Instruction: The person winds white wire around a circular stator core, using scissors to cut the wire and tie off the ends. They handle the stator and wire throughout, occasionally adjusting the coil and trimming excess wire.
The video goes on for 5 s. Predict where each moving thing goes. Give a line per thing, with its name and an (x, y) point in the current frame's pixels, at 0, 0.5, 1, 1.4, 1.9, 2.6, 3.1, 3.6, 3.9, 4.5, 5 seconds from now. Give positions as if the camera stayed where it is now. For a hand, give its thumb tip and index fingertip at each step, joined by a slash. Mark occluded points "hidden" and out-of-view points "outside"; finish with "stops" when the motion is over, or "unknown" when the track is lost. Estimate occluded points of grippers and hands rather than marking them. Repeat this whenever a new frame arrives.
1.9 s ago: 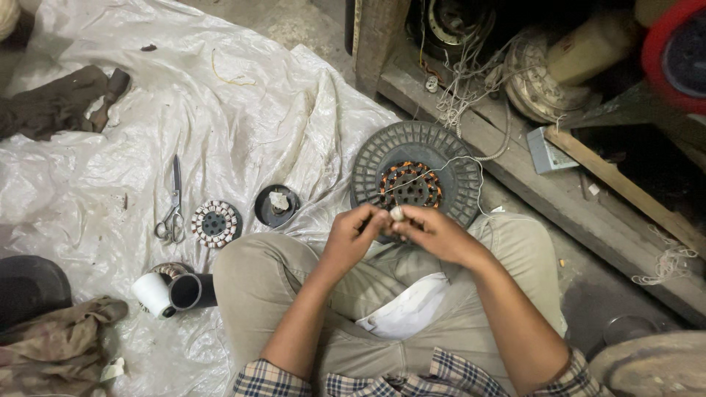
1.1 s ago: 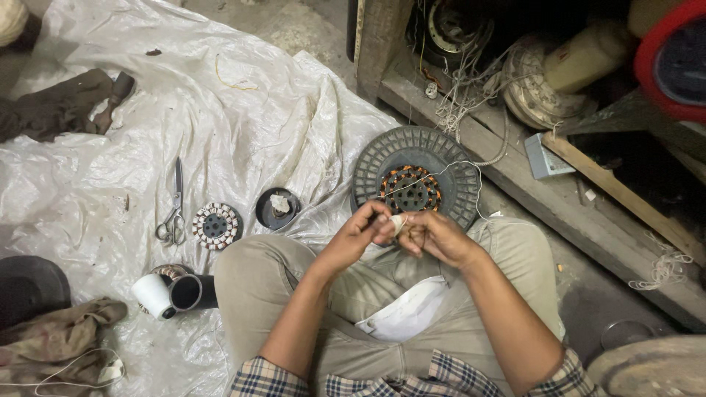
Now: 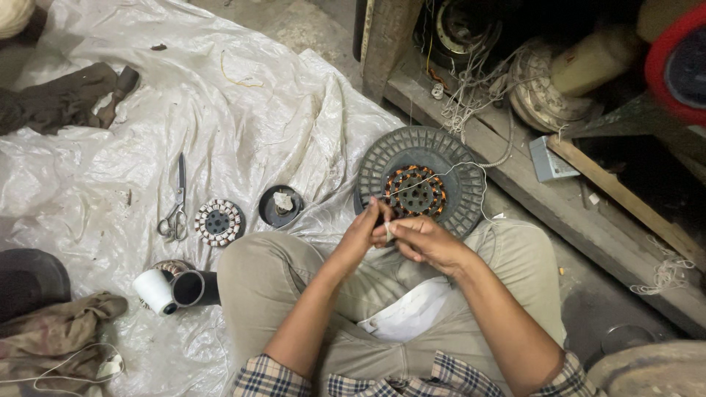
small coil of white thread: (388, 230) (385, 230) (387, 236) (386, 230) (384, 223) (377, 227) (376, 229) (378, 230) (380, 226) (385, 219) (389, 213)
left hand: (372, 200)/(388, 222) (374, 199)/(384, 221) (389, 210)/(388, 227) (397, 216)/(388, 223) (357, 195)/(381, 219) (361, 190)/(376, 221) (368, 192)/(375, 218) (378, 198)/(394, 207) (383, 202)/(388, 206) (386, 198)/(395, 211) (374, 193)/(386, 196)
right hand: (393, 227)/(377, 239) (389, 230)/(370, 235) (390, 234)/(392, 250) (394, 239)/(400, 246) (391, 229)/(377, 231) (380, 236)/(371, 231) (378, 239)/(369, 234) (381, 233)/(378, 234) (387, 226)/(385, 226) (391, 224)/(387, 221) (397, 214)/(393, 207)

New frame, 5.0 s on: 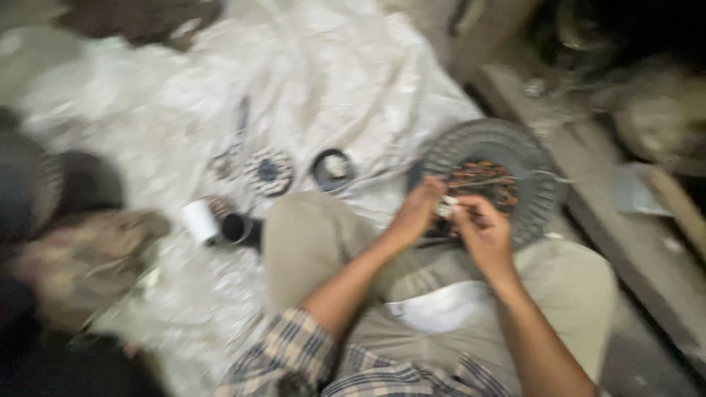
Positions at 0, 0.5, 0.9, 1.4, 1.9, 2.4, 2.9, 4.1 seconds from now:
large metal scissors: (237, 143) (237, 143) (237, 143) (237, 143) (243, 147) (246, 120) (479, 216) (478, 256)
small coil of white thread: (446, 206) (621, 6) hidden hidden hidden hidden hidden hidden
left hand: (436, 182)/(443, 188) (414, 177)/(433, 197) (416, 170)/(436, 188) (286, 146)/(277, 149) (238, 168)/(230, 160) (246, 138)/(237, 146) (457, 255)/(457, 239) (451, 196)/(449, 192)
right hand: (456, 210)/(453, 202) (613, 26)/(629, 14) (563, 168)/(562, 168) (403, 299)/(401, 293) (410, 286)/(409, 284) (402, 287)/(399, 282) (460, 294)/(468, 260) (519, 310)/(473, 333)

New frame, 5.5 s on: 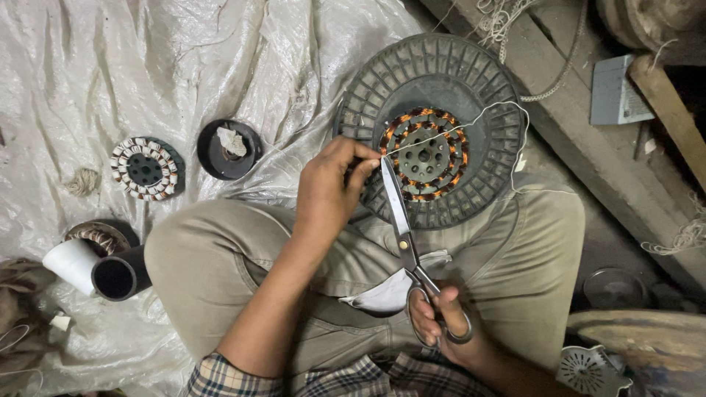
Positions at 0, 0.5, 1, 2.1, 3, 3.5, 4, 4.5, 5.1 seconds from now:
large metal scissors: (404, 245) (408, 246) (404, 241) (406, 240) (411, 232) (402, 228) (406, 234) (426, 226) (417, 217)
left hand: (375, 163)/(369, 156) (375, 164)/(372, 158) (378, 164)/(371, 159) (372, 149)/(365, 147) (380, 157)/(373, 133) (378, 155)/(376, 129) (377, 162)/(377, 143) (377, 163)/(377, 153) (370, 154)/(366, 137)
right hand: (459, 291)/(429, 317) (408, 290)/(419, 309) (452, 285)/(430, 314) (454, 290)/(427, 306) (482, 268)/(441, 302) (401, 279)/(405, 281) (385, 289)/(425, 287) (420, 283)/(425, 284) (413, 266)/(418, 277)

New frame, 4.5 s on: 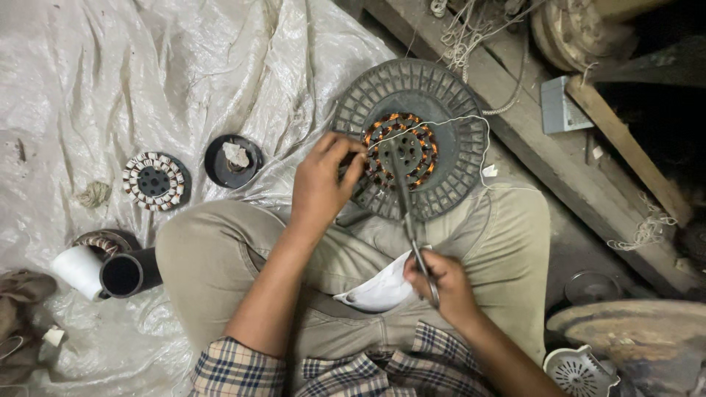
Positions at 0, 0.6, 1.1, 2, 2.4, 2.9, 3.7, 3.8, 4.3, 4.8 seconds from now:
large metal scissors: (409, 224) (409, 232) (412, 256) (416, 257) (414, 256) (422, 252) (511, 253) (523, 242) (501, 371) (470, 302)
length of white binding string: (453, 119) (453, 119) (450, 114) (427, 130) (413, 130) (384, 138) (403, 129) (399, 130) (395, 160) (392, 149)
left hand: (360, 159)/(360, 151) (354, 151)/(351, 137) (359, 156)/(358, 145) (317, 137)/(304, 132) (294, 127)/(288, 122) (210, 135)/(227, 133) (369, 165)/(373, 158) (345, 169)/(351, 164) (214, 127)/(227, 118) (250, 134)/(262, 128)
right hand: (407, 276)/(412, 278) (400, 262)/(406, 273) (444, 251)/(409, 281) (432, 249)/(401, 279) (425, 252)/(397, 278) (436, 239)/(404, 272) (509, 261)/(454, 270) (505, 247)/(456, 260) (502, 361)/(464, 346) (451, 298)/(465, 278)

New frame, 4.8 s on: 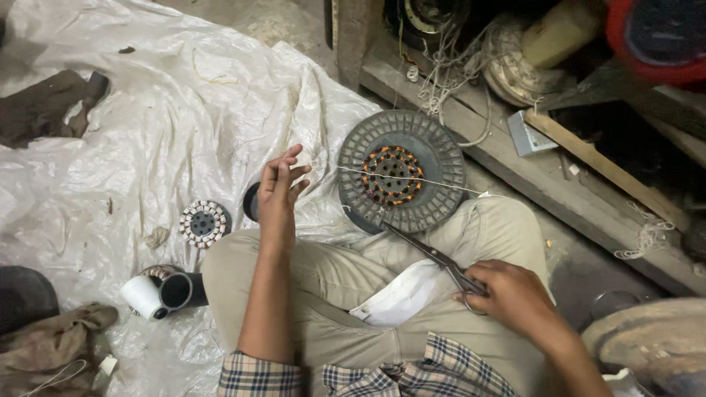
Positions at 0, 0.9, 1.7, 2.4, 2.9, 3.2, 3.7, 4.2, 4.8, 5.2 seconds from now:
large metal scissors: (441, 260) (395, 217) (415, 203) stops
length of white binding string: (392, 176) (412, 178) (414, 179) (416, 175) (409, 186) (402, 237) (439, 228) (422, 205) (402, 234) (413, 221)
left hand: (282, 162)/(291, 160) (348, 180)/(363, 177) (400, 230)/(413, 227) (391, 211)/(405, 197) (407, 241)/(412, 239) (389, 215)/(389, 216) (390, 223)/(388, 228) (397, 229)/(395, 232) (391, 215)/(386, 222) (388, 207)/(400, 198)
right hand: (456, 297)/(468, 280) (436, 239)/(433, 226) (382, 243)/(387, 225) (423, 221)/(403, 239) (437, 208)/(427, 198) (415, 246)/(415, 273) (491, 223)/(412, 241) (481, 223)/(410, 210) (413, 232)/(395, 245) (428, 209)/(429, 237)

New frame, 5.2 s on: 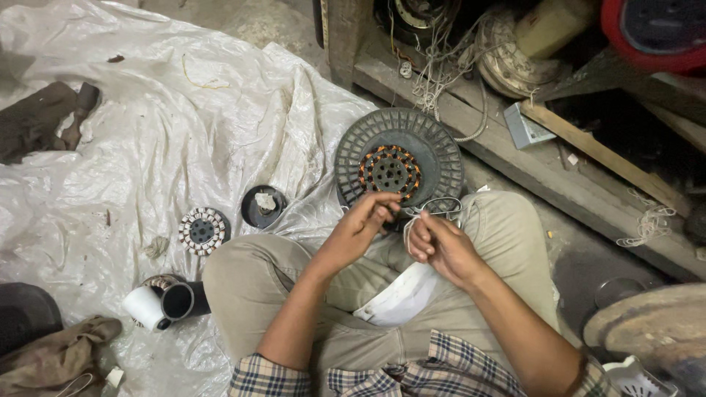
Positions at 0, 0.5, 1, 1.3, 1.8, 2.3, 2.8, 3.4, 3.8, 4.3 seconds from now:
large metal scissors: (410, 212) (410, 212) (410, 212) (410, 212) (410, 212) (410, 212) (410, 212) (407, 233) (427, 246) (518, 202)
stator with copper windings: (388, 173) (388, 173) (388, 173) (388, 173) (388, 173) (388, 173) (388, 173) (388, 173) (393, 194) (387, 173)
length of white binding string: (410, 225) (408, 226) (405, 226) (402, 222) (388, 210) (400, 227) hidden hidden hidden hidden
left hand: (385, 213)/(397, 202) (399, 231)/(401, 226) (399, 223)/(398, 219) (391, 217)/(394, 214) (390, 224)/(397, 204) (394, 228)/(399, 225) (335, 185)/(340, 194) (368, 209)/(357, 202) (388, 232)/(392, 182) (390, 185)/(379, 164)
right hand: (426, 212)/(427, 240) (417, 215)/(410, 241) (414, 216)/(414, 217) (410, 222)/(414, 213) (399, 231)/(388, 214) (408, 231)/(401, 216) (404, 357)/(393, 347) (417, 253)/(419, 216) (437, 249)/(424, 222) (471, 202)/(479, 198)

